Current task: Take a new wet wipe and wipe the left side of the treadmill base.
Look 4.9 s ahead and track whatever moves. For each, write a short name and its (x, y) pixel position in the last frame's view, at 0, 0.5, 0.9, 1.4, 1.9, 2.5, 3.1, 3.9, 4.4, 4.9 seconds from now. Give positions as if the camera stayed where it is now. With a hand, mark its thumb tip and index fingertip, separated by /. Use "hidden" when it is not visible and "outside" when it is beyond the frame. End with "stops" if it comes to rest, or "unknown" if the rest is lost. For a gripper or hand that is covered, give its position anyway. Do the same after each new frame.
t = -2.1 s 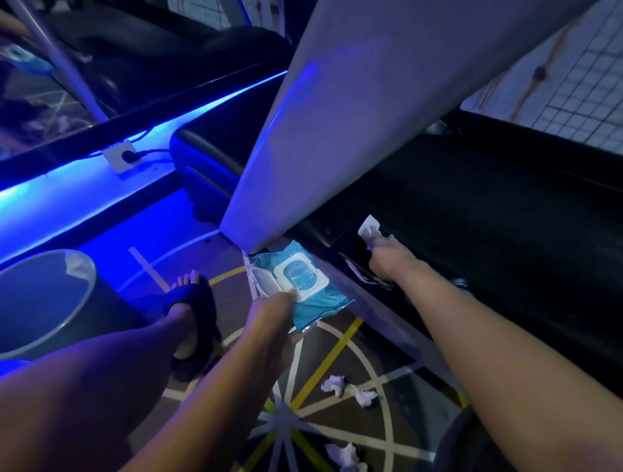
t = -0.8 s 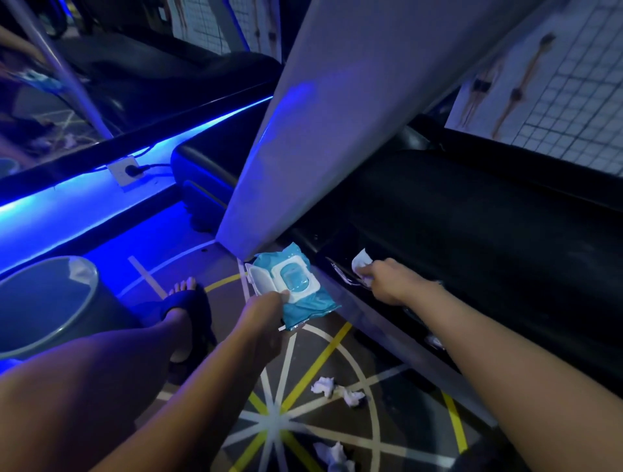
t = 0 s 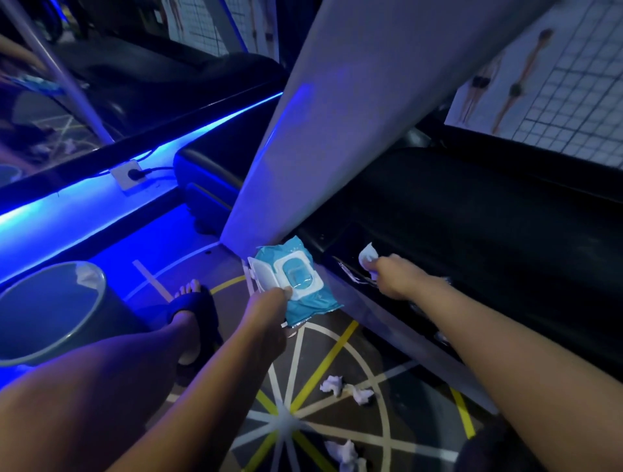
teal wet wipes pack: (297, 278) (276, 290) (277, 287) (278, 291) (290, 289) (287, 288) (285, 285) (285, 285) (278, 285) (280, 281)
white wet wipe: (369, 258) (341, 263) (341, 262) (349, 270) (353, 267) (351, 262) (348, 260) (361, 264) (366, 243) (343, 264)
left hand: (294, 295)/(293, 297) (272, 305)/(272, 298) (274, 302)/(271, 298) (275, 305)/(270, 299) (287, 303)/(285, 300) (286, 304)/(285, 296) (281, 299)/(277, 295) (284, 300)/(279, 291) (273, 301)/(270, 292) (276, 299)/(270, 288)
right hand: (378, 274)/(363, 266) (353, 285)/(339, 262) (345, 284)/(333, 259) (357, 294)/(347, 275) (380, 309)/(364, 288) (360, 286)/(346, 261) (349, 279)/(336, 260) (375, 278)/(362, 279) (373, 253)/(367, 251) (347, 278)/(342, 281)

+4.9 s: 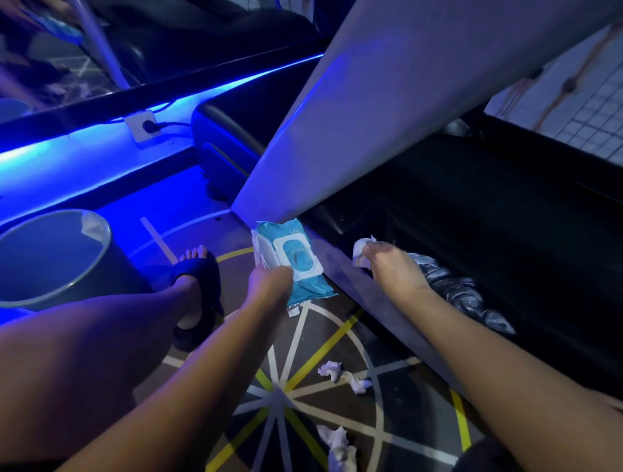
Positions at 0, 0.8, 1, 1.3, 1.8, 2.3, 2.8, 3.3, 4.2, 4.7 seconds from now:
white wet wipe: (363, 250) (361, 238) (357, 245) (360, 249) (357, 248) (361, 246) (357, 258) (411, 229) (376, 258) (389, 273)
left hand: (289, 278)/(283, 265) (284, 276)/(284, 265) (287, 270)/(282, 255) (284, 272)/(277, 258) (279, 276)/(277, 258) (280, 280)/(277, 261) (280, 282)/(278, 266) (286, 276)/(282, 263) (287, 278)/(285, 261) (302, 274)/(298, 263)
right hand: (366, 266)/(359, 268) (365, 238)/(368, 241) (368, 249)/(362, 252) (366, 256)/(365, 259) (367, 251)/(365, 251) (370, 247)/(370, 248) (365, 262)/(365, 264) (409, 229)/(413, 226) (383, 260)/(376, 258) (398, 287)/(391, 282)

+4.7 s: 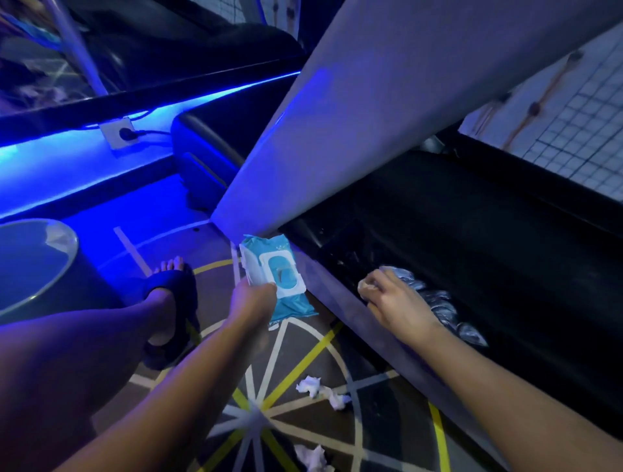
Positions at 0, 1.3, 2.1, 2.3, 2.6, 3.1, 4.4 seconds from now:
teal wet wipes pack: (279, 275) (289, 286) (310, 289) (301, 286) (312, 287) (329, 291) (306, 306)
white wet wipe: (366, 286) (359, 269) (386, 267) (366, 252) (383, 261) (398, 283) (384, 279)
left hand: (278, 288)/(274, 277) (280, 299)/(275, 289) (301, 301)/(298, 293) (294, 302)/(292, 294) (306, 297)/(302, 291) (321, 303)/(317, 299) (309, 325)/(296, 312)
right hand: (375, 301)/(368, 296) (366, 275)/(358, 268) (391, 273)/(385, 271) (371, 260)/(362, 261) (389, 273)/(380, 272) (405, 283)/(396, 281) (393, 281)/(384, 278)

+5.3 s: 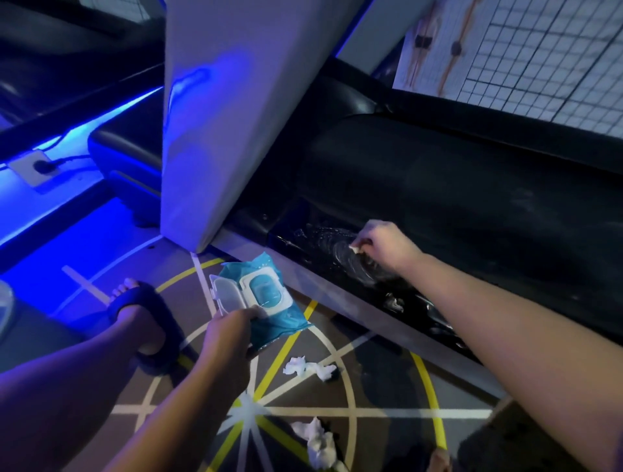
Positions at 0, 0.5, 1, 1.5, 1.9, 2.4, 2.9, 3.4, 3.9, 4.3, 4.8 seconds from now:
teal wet wipes pack: (265, 297) (279, 297) (278, 298) (271, 296) (282, 287) (285, 283) (275, 274) (271, 275) (254, 282) stops
white wet wipe: (355, 248) (374, 281) (402, 291) (418, 249) (386, 253) (403, 283) (387, 304) (389, 294) (376, 282) (374, 264) (353, 261)
left hand: (267, 318)/(257, 310) (272, 311)/(269, 300) (270, 315)/(267, 306) (270, 313)/(258, 306) (284, 306)/(274, 293) (285, 301)/(274, 289) (276, 294)/(264, 280) (273, 294)/(259, 282) (256, 302)/(242, 288) (248, 300)/(235, 285) (247, 297)/(236, 285)
right hand: (368, 248)/(356, 248) (386, 284)/(378, 283) (405, 292)/(400, 290) (414, 258)/(413, 254) (394, 252)/(383, 251) (407, 288)/(401, 282) (390, 313)/(381, 306) (390, 300)/(382, 295) (374, 285)/(372, 283) (374, 268)/(370, 268) (352, 263)/(351, 262)

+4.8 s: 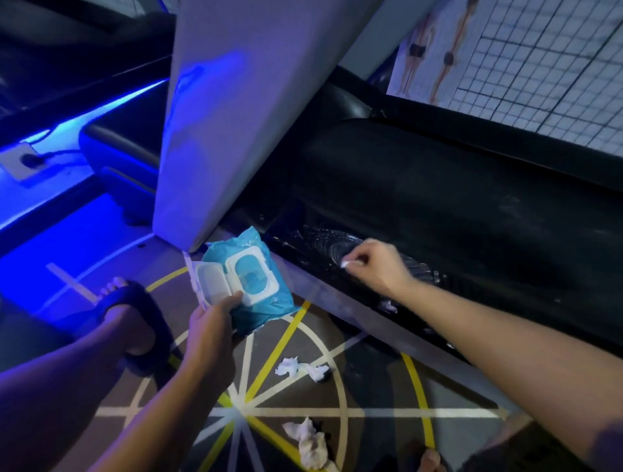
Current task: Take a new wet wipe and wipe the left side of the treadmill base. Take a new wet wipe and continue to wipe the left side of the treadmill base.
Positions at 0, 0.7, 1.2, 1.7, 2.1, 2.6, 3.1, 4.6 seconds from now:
teal wet wipes pack: (249, 279) (239, 280) (225, 282) (210, 290) (207, 278) (241, 280) (246, 325) (306, 342)
white wet wipe: (349, 263) (350, 232) (357, 228) (339, 226) (299, 273) (366, 326) (326, 411) (326, 411)
left hand: (243, 297)/(231, 285) (235, 301)/(228, 288) (224, 306)/(216, 289) (208, 315)/(197, 301) (203, 300)/(196, 285) (235, 298)/(231, 284) (241, 346)/(237, 331) (290, 351)/(302, 343)
right hand: (347, 265)/(346, 264) (346, 233)/(345, 232) (349, 229)/(350, 230) (333, 226)/(332, 227) (287, 278)/(281, 276) (360, 332)/(361, 340) (369, 356)/(364, 365) (307, 346)/(311, 346)

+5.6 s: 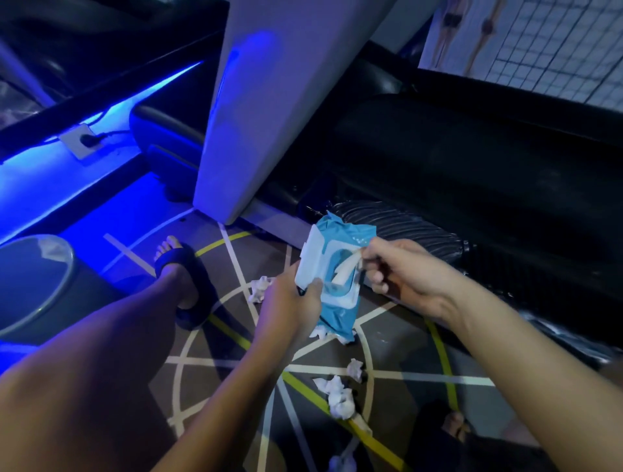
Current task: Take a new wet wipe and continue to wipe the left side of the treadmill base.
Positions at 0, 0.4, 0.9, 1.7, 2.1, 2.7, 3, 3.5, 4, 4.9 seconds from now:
teal wet wipes pack: (339, 275) (320, 268) (333, 272) (335, 277) (340, 286) (323, 271) (296, 269) (269, 264) (278, 251) (267, 249)
white wet wipe: (348, 268) (354, 272) (354, 250) (348, 247) (335, 248) (412, 211) (393, 238) (321, 192) (322, 201) (349, 208)
left hand: (315, 273)/(321, 265) (299, 273)/(312, 259) (310, 281)/(319, 262) (312, 276)/(313, 247) (355, 270)/(325, 251) (299, 259)/(295, 237) (268, 267)/(265, 247) (240, 257)/(236, 243) (253, 247)/(251, 233) (240, 246)/(233, 232)
right hand: (357, 255)/(368, 259) (373, 248)/(384, 251) (373, 228)/(366, 228) (360, 252)/(356, 245) (354, 241)/(337, 244) (432, 203)/(414, 200) (396, 228)/(391, 229) (323, 202)/(327, 193) (326, 229)/(328, 214) (299, 210)/(332, 185)

